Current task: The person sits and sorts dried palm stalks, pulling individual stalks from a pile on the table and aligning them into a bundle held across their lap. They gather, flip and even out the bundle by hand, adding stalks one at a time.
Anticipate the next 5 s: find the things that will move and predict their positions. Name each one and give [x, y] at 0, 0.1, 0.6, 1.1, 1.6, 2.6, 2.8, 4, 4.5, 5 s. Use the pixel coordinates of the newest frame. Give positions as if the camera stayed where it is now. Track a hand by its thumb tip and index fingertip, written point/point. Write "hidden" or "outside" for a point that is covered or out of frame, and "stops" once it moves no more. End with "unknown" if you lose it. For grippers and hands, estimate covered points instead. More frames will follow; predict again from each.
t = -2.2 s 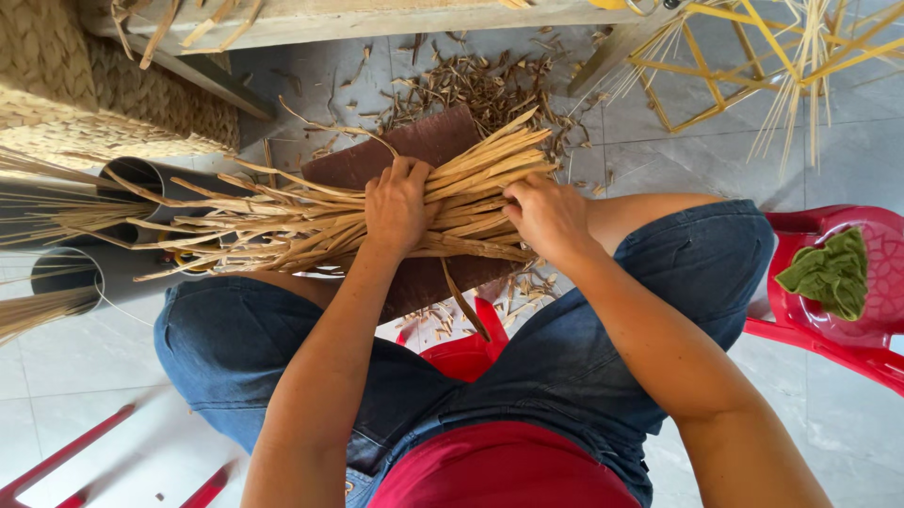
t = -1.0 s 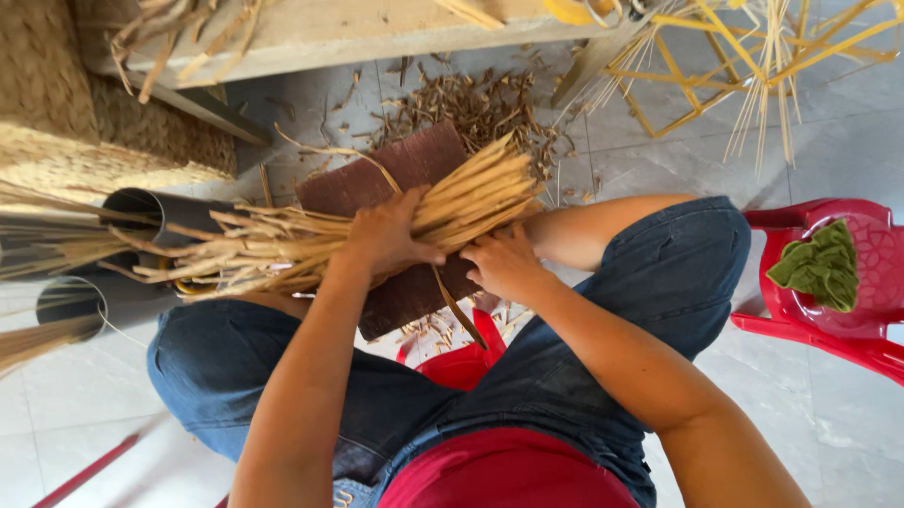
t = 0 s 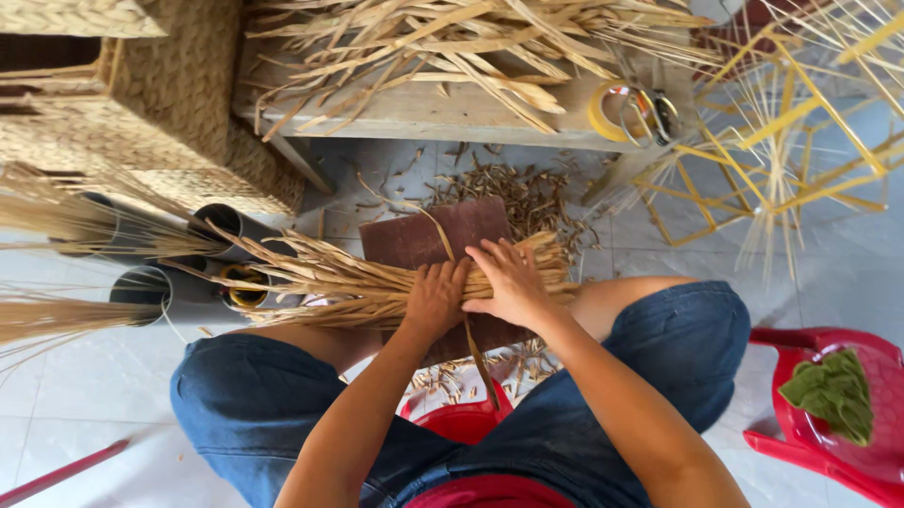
left hand: [465, 312]/[463, 259] [472, 299]/[469, 257] [479, 327]/[489, 245] [453, 319]/[467, 258] [476, 345]/[496, 276] [472, 354]/[489, 292] [473, 353]/[488, 291] [469, 331]/[478, 272] [415, 143]/[376, 95] [399, 93]/outside
right hand: [462, 306]/[465, 243] [448, 310]/[445, 251] [383, 349]/[322, 305] [438, 299]/[365, 269] outside [443, 25]/outside [436, 107]/outside unknown

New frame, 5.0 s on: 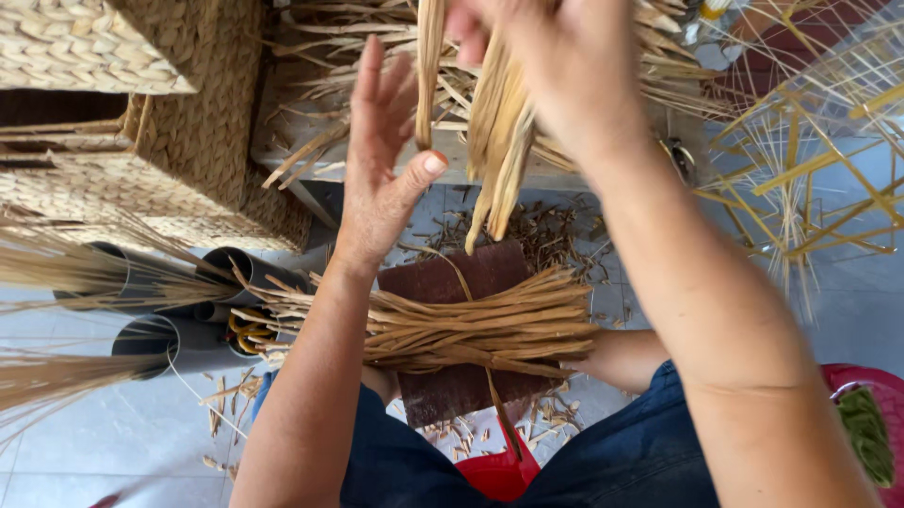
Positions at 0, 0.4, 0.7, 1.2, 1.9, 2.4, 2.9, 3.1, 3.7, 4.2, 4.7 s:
handful of dried palm stalks: [501, 78] [477, 152] [483, 142] [482, 169] [386, 179] [434, 199] [369, 214] [377, 213] [355, 235] [361, 229] [397, 212]
left hand: [447, 170]/[366, 62] [507, 246]/[479, 166] [511, 213]/[500, 191] [515, 233]/[502, 217] [424, 178]/[416, 163] [482, 241]/[502, 225] [374, 204]/[392, 199] [401, 196]/[414, 195] [376, 249]/[390, 243] [386, 249]/[403, 239] [431, 198]/[436, 182]
right hand: outside [460, 164]/[455, 162] [471, 151]/[475, 107] [471, 189]/[472, 182] [597, 283]/[589, 256] [506, 282]/[512, 263] [554, 375]/[568, 374] [584, 350]/[586, 326] [487, 356]/[476, 344] [486, 335]/[485, 324] [518, 366]/[540, 282]

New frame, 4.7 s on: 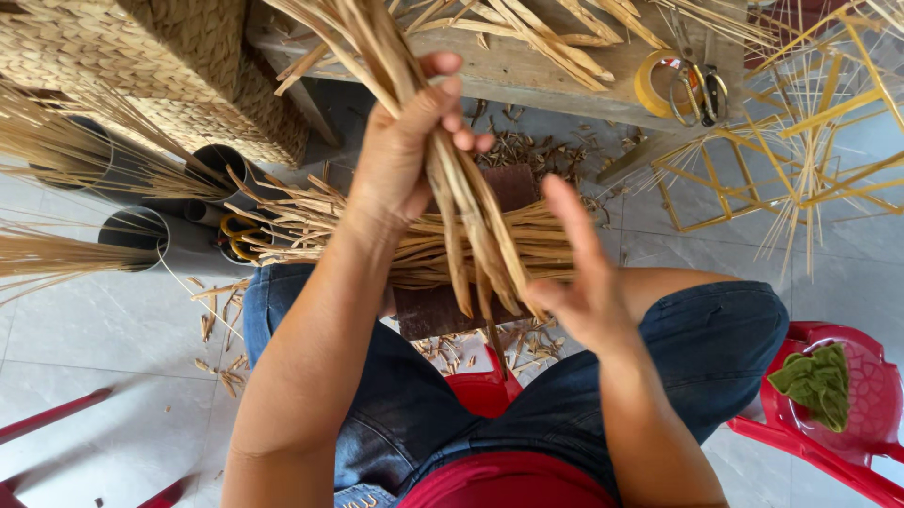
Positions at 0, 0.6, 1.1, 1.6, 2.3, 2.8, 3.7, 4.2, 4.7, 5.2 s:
handful of dried palm stalks: [412, 99] [453, 109] [404, 93] [392, 97] [410, 114] [406, 106] [455, 113] [394, 242] [407, 244] hidden
left hand: [452, 84]/[459, 68] [499, 122]/[497, 100] [438, 82]/[436, 60] [451, 103]/[435, 57] [458, 130]/[470, 100] [467, 134]/[454, 90] [544, 197]/[536, 161] [387, 219]/[381, 212] [507, 315]/[518, 221] [473, 289]/[491, 218]
right hand: [527, 276]/[561, 193] [540, 217]/[528, 200] [606, 225]/[565, 207] [598, 230]/[549, 210] [461, 300]/[492, 209] [652, 222]/[604, 176] [502, 262]/[538, 185] [576, 271]/[559, 226] [557, 273]/[540, 235] [517, 306]/[517, 237]

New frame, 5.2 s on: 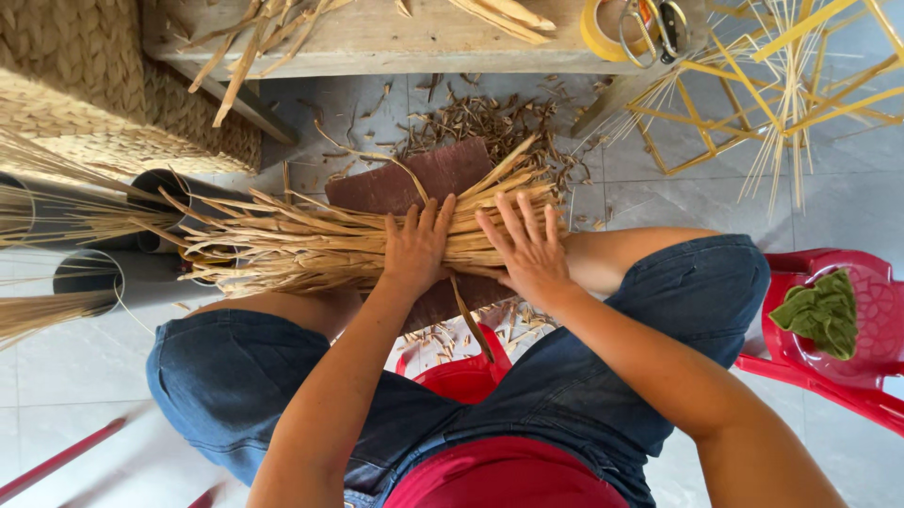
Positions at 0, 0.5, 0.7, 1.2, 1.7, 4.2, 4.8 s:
left hand: [446, 271]/[450, 196] [446, 264]/[449, 206] [450, 269]/[452, 205] [453, 282]/[465, 192] [437, 286]/[452, 196] [437, 216]/[438, 169] [408, 140]/[401, 103]
right hand: [493, 281]/[479, 213] [505, 257]/[474, 197] [505, 257]/[475, 196] [504, 272]/[476, 194] [506, 286]/[478, 193] unknown

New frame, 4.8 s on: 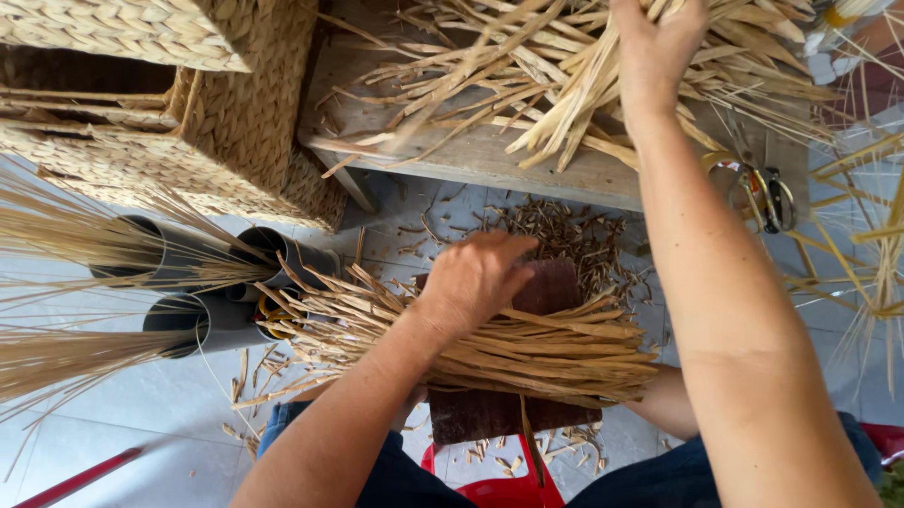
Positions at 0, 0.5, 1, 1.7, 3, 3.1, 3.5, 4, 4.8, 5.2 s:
handful of dried palm stalks with one bent stalk: [621, 49] [469, 87] [291, 325] [328, 335] [359, 308] [359, 313] [374, 300] [376, 305] [509, 289] [585, 312]
left hand: [527, 272]/[527, 237] [560, 250]/[491, 125] [373, 371]/[367, 242] [406, 407]/[407, 295] [441, 325]/[390, 259] [444, 323]/[388, 257] [450, 326]/[393, 259] [453, 365]/[403, 271] [560, 353]/[528, 303] [604, 416]/[568, 342]
right hand: outside [438, 87]/[455, 64] [771, 342]/[686, 263] [570, 419]/[569, 407] [580, 433]/[613, 406] [581, 426]/[610, 406] [539, 406]/[546, 394] [594, 383]/[528, 353] [549, 471]/[544, 334] [553, 447]/[528, 399]

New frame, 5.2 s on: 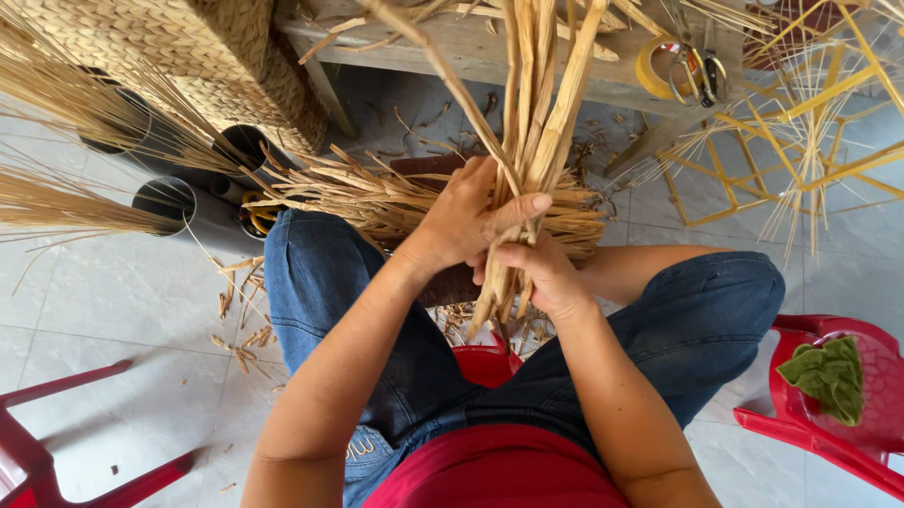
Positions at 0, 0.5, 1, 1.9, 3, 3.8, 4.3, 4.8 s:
handful of dried palm stalks with one bent stalk: [530, 134] [517, 127] [562, 140] [572, 158] [577, 147] [565, 155] [454, 152] [393, 154]
left hand: [540, 201]/[516, 166] [559, 184]/[511, 91] [515, 208]/[507, 183] [482, 312]/[468, 299] [501, 284]/[486, 284] [481, 291]/[477, 287] [493, 242]/[494, 198] [453, 203]/[442, 176]
right hand: [502, 251]/[485, 232] [498, 274]/[476, 260] [514, 258]/[502, 238] [527, 232]/[513, 204] [516, 236]/[507, 197] [516, 242]/[503, 215] [459, 254]/[473, 195] [486, 286]/[500, 281]

